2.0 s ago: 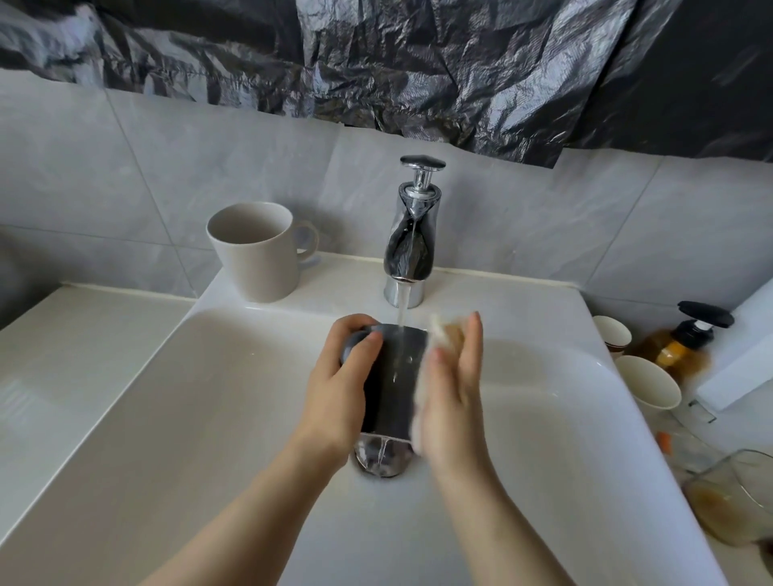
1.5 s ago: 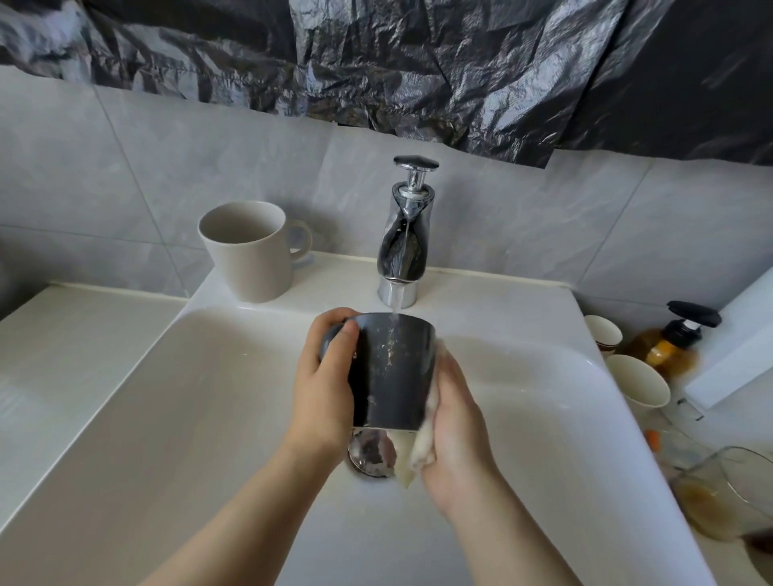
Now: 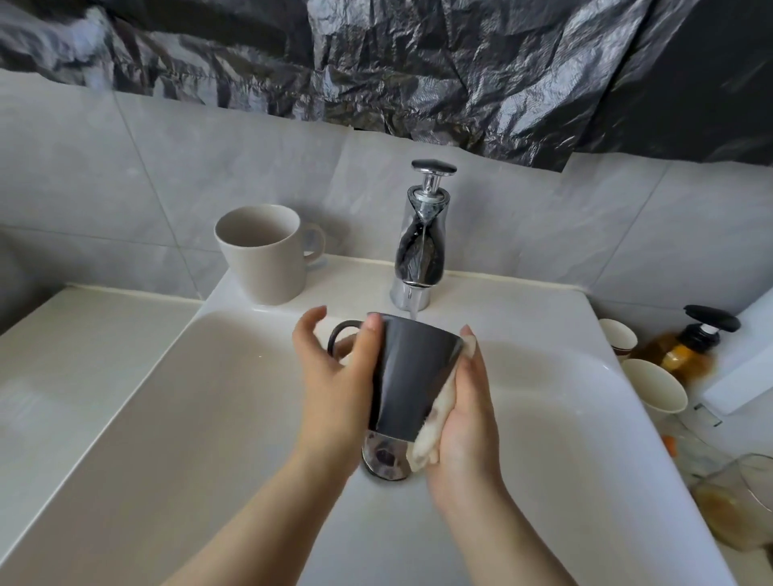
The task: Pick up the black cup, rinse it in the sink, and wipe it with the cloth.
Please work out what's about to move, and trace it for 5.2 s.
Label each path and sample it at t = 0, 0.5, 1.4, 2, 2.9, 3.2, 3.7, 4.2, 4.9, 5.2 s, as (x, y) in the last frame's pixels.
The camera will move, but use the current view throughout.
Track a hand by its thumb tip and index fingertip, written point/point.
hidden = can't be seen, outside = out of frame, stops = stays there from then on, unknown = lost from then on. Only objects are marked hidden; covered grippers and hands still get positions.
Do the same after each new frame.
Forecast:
dark gray mug: (408, 375) (414, 374) (396, 375) (408, 375) (409, 376) (414, 373) (414, 377) (404, 384) (418, 399) (397, 393)
small cream cloth: (435, 420) (448, 429) (430, 390) (448, 431) (443, 397) (465, 393) (462, 401) (444, 397) (459, 436) (453, 428)
left hand: (376, 310)/(337, 299) (396, 325)/(384, 319) (410, 327)/(399, 326) (391, 322)/(405, 335) (405, 313)/(419, 341) (381, 321)/(432, 343) (380, 325)/(423, 346) (415, 347)/(398, 330) (430, 366)/(411, 338) (417, 357)/(400, 347)
right hand: (451, 345)/(446, 314) (454, 334)/(430, 319) (432, 340)/(437, 300) (449, 333)/(413, 329) (440, 341)/(443, 310) (462, 329)/(454, 304) (467, 331)/(454, 313) (444, 342)/(451, 305) (481, 343)/(457, 365) (452, 352)/(431, 380)

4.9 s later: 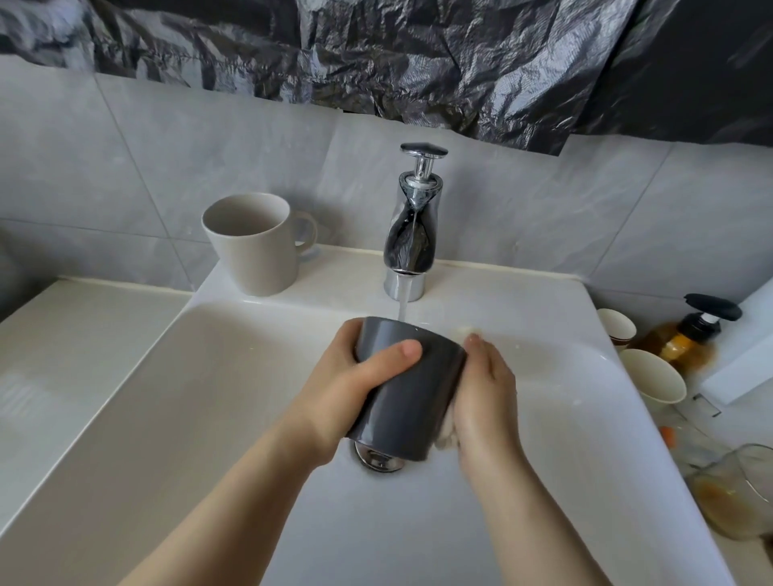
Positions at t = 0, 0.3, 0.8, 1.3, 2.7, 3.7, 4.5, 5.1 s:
dark gray mug: (405, 388) (385, 382) (401, 397) (376, 367) (397, 366) (381, 407) (401, 408) (412, 376)
small cream cloth: (448, 425) (442, 417) (471, 416) (428, 404) (446, 408) (441, 404) (458, 362) (457, 428)
left hand: (415, 354)/(400, 327) (403, 344)/(389, 335) (412, 379)/(406, 329) (360, 320)/(391, 323) (388, 320)/(394, 324) (393, 345)/(417, 385) (413, 357)/(412, 372) (396, 370)/(401, 338)
right hand: (472, 331)/(447, 354) (442, 340)/(421, 369) (461, 357)/(458, 383) (450, 317)/(424, 363) (471, 343)/(457, 386) (457, 322)/(428, 363) (489, 324)/(454, 340) (445, 327)/(426, 323)

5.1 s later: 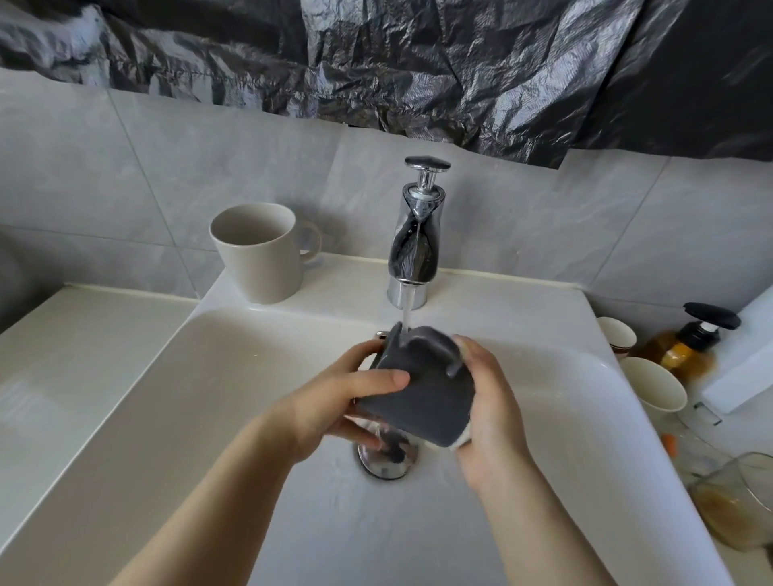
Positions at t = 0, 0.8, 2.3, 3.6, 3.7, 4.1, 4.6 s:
dark gray mug: (418, 385) (402, 372) (385, 354) (376, 357) (371, 361) (375, 410) (375, 374)
small cream cloth: (463, 437) (438, 439) (417, 423) (427, 433) (425, 409) (436, 428) (424, 428)
left hand: (403, 379)/(407, 348) (386, 353)/(395, 348) (378, 332)/(383, 328) (372, 326)/(368, 323) (366, 316)/(395, 334) (384, 365)/(413, 398) (372, 346)/(389, 364)
right hand: (450, 337)/(431, 333) (436, 336)/(410, 348) (437, 358)/(432, 315) (433, 360)/(417, 338) (436, 353)/(429, 333) (387, 379)/(401, 385) (391, 408)/(397, 355)

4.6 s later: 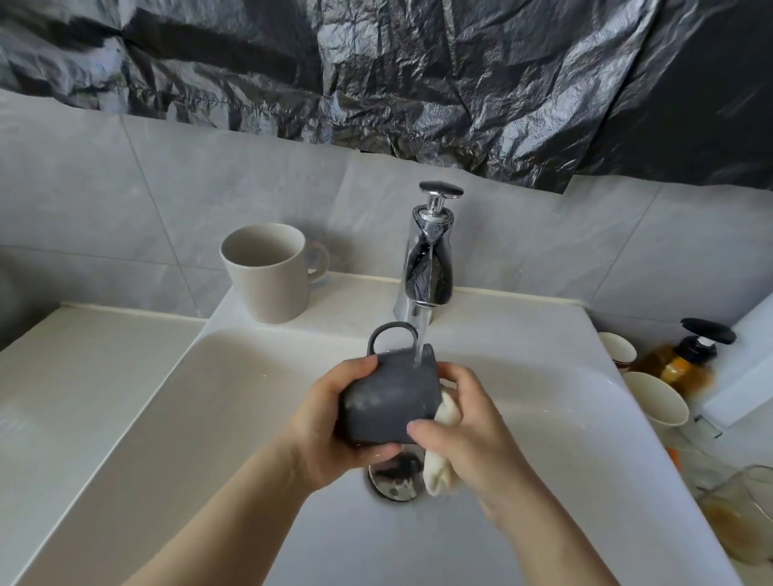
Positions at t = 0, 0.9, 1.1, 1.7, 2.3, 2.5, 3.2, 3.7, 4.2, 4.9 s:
dark gray mug: (389, 395) (382, 407) (393, 420) (390, 413) (398, 405) (421, 410) (411, 391) (411, 400) (399, 405) (423, 403)
small cream cloth: (441, 449) hidden hidden hidden hidden (453, 476) hidden hidden hidden (452, 453)
left hand: (387, 367)/(401, 384) (372, 357)/(389, 392) (386, 364)/(401, 397) (389, 377)/(396, 383) (388, 373)/(395, 373) (405, 376)/(407, 355) (388, 338)/(408, 347) (381, 334)/(409, 352) (380, 343)/(399, 356) (399, 353)/(408, 337)
right hand: (408, 430)/(411, 376) (370, 482)/(359, 404) (359, 499)/(358, 419) (362, 493)/(344, 433) (390, 457)/(373, 440) (415, 425)/(386, 384) (388, 416)/(382, 400) (383, 435)/(376, 417) (379, 465)/(360, 428) (448, 413)/(396, 364)

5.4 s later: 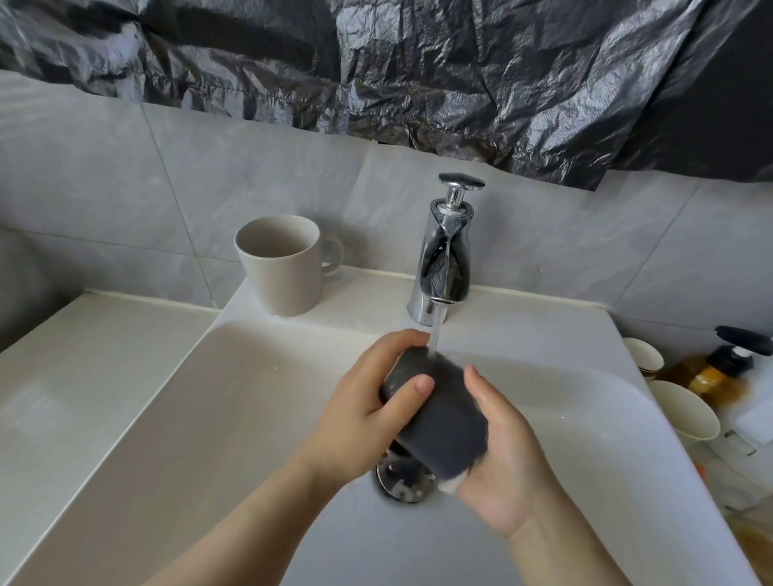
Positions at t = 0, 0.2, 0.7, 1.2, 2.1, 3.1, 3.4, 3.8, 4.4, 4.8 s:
dark gray mug: (436, 412) (421, 404) (416, 407) (415, 410) (425, 408) (436, 414) (424, 400) (429, 391) (417, 413) (397, 386)
small cream cloth: (452, 483) (450, 483) (446, 483) (441, 482) (449, 480) (460, 478) (458, 479) (456, 482) (452, 485) (470, 400)
left hand: (429, 374)/(435, 340) (402, 342)/(427, 357) (406, 346)/(413, 359) (403, 346)/(405, 343) (417, 355)/(416, 345) (418, 356)/(421, 336) (402, 339)/(424, 349) (406, 338)/(430, 349) (412, 357)/(417, 366) (376, 336)/(375, 337)
right hand: (458, 363)/(411, 361) (391, 426)/(388, 415) (388, 427)/(376, 413) (418, 458)/(378, 411) (407, 418)/(394, 396) (478, 416)/(411, 380) (387, 426)/(394, 429) (418, 415)/(403, 398) (388, 436)/(387, 403) (485, 343)/(440, 341)

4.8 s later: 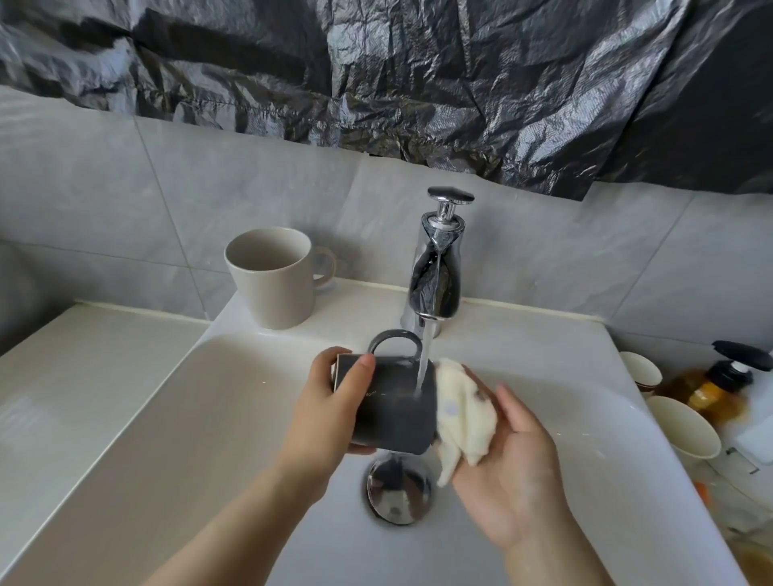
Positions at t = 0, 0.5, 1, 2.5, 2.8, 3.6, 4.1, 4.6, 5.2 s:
dark gray mug: (389, 401) (393, 399) (395, 410) (436, 411) (404, 429) (429, 392) (411, 392) (376, 408) (354, 393)
small cream cloth: (463, 417) (425, 428) (443, 449) (481, 438) (461, 447) (460, 457) (445, 474) (457, 491) (460, 501)
left hand: (367, 350)/(367, 351) (376, 350)/(379, 356) (385, 357)/(412, 382) (431, 406)/(413, 379) (410, 410)/(391, 394) (371, 348)/(365, 412) (362, 344)/(351, 393) (335, 363)/(326, 410) (342, 382)/(321, 422)
right hand: (477, 359)/(433, 356) (420, 383)/(426, 353) (432, 396)/(450, 426) (484, 370)/(458, 371) (454, 372)/(435, 381) (478, 390)/(425, 384) (454, 397)/(412, 428) (434, 460)/(453, 451) (443, 480)/(448, 469)

